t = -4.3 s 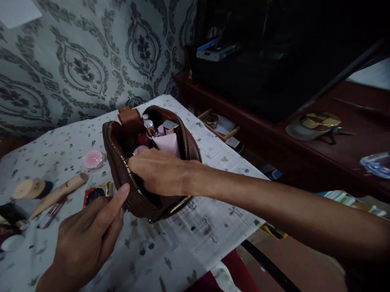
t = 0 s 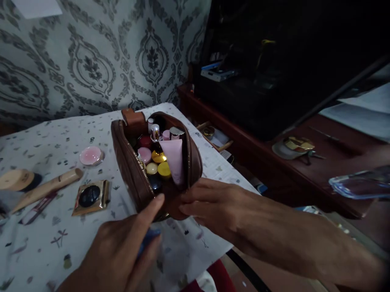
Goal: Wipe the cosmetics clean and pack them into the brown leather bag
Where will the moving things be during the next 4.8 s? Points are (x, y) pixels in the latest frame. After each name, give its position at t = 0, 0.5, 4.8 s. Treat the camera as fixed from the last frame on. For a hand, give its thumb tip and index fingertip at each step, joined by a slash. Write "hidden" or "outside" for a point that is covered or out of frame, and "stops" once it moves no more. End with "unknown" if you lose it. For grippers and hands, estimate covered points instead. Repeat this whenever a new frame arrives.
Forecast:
left hand: (153, 237)/(164, 196) (163, 237)/(179, 211) unknown
right hand: (205, 220)/(177, 217) (207, 195)/(180, 188) (67, 260)/(60, 253)

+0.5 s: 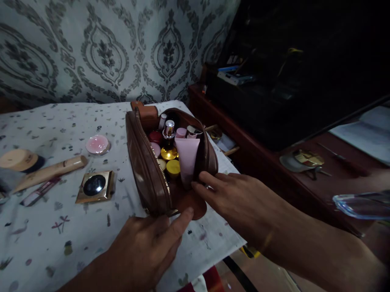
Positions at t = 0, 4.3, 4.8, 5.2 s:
cream tube with white cap: hidden hidden (59, 209) (67, 217)
right hand: (217, 198)/(190, 188) (68, 246)/(61, 239) (59, 228)/(63, 201) (70, 204)/(62, 207)

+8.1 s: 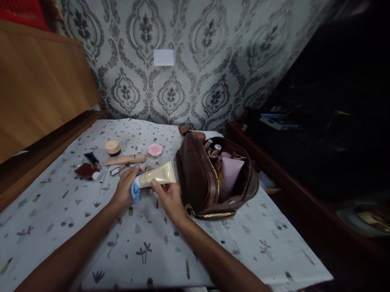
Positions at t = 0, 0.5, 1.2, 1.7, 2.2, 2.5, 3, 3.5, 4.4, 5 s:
cream tube with white cap: (157, 176) (152, 178) (176, 173) (199, 166) (252, 158) (235, 176) (232, 182) (232, 189) stops
blue wiping cloth: (135, 191) (135, 194) (151, 190) (179, 163) (217, 219) (217, 230) (216, 225) stops
left hand: (143, 164)/(143, 175) (144, 169)/(142, 175) (167, 168)/(159, 162) (209, 155)/(193, 151) (239, 214)/(235, 191) (225, 231)/(231, 211) (216, 229)/(234, 208) (213, 226)/(229, 210) (219, 226)/(236, 202) (217, 230)/(233, 204)
right hand: (151, 181)/(153, 169) (148, 185)/(151, 175) (193, 200)/(199, 179) (212, 188)/(229, 149) (258, 160)/(267, 126) (240, 176)/(236, 160) (235, 182)/(232, 176) (235, 185)/(237, 186) (246, 186)/(235, 181) (250, 187)/(235, 180)

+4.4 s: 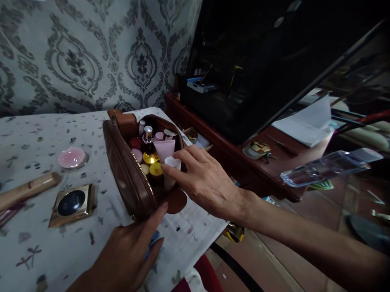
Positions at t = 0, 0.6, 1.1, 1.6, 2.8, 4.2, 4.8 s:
square gold and black compact: (73, 204) (73, 204) (73, 204) (73, 204) (77, 201) (48, 234) (53, 227)
blue wiping cloth: (152, 242) (151, 245) (128, 256) (64, 238) hidden (19, 241) (20, 257)
left hand: (158, 236)/(167, 200) (156, 243)/(164, 205) (132, 254)/(141, 229) (65, 236)/(77, 223) (69, 202)/(71, 184) (28, 195)/(44, 198) (38, 206)/(45, 208)
right hand: (175, 171)/(166, 169) (178, 173)/(164, 169) (175, 177)/(161, 171) (108, 284)/(114, 291) (88, 225)/(74, 218) (66, 247)/(46, 247) (62, 233)/(77, 193)

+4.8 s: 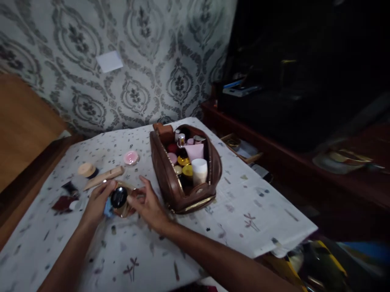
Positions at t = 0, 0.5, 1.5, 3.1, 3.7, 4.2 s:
square gold and black compact: (121, 199) (124, 193) (125, 205) hidden (128, 204) (124, 198)
blue wiping cloth: (108, 208) (105, 195) (104, 217) (119, 207) (109, 205) (105, 214)
left hand: (117, 181)/(118, 185) (100, 173)/(111, 179) (112, 182)/(114, 196) (110, 185)/(122, 185) (102, 183)/(116, 190) (114, 187)/(123, 186)
right hand: (126, 200)/(133, 180) (127, 196)/(134, 190) (126, 197)/(130, 189) unknown

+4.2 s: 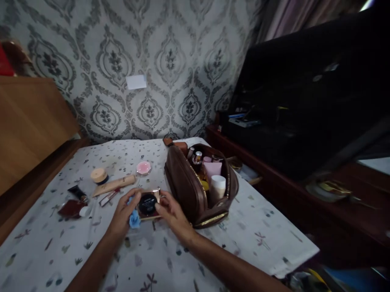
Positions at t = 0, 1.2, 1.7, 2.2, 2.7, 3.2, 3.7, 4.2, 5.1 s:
square gold and black compact: (148, 204) (204, 190) (206, 140) (196, 138) (190, 152) (184, 153) (182, 159) hidden hidden
blue wiping cloth: (134, 217) (182, 203) (189, 154) (188, 169) (188, 159) stops
left hand: (145, 191)/(148, 191) (196, 213)/(216, 204) (199, 129)/(195, 131) (196, 166)/(199, 166) (191, 168)/(197, 166) (191, 169)/(197, 167) (191, 168)/(196, 167) stops
right hand: (159, 202)/(158, 190) (216, 205)/(196, 181) (218, 140)/(213, 143) (201, 136)/(203, 129) (195, 145)/(192, 144) (190, 152)/(186, 151) (193, 170)/(184, 161) (188, 166)/(182, 159) (189, 166)/(183, 158)

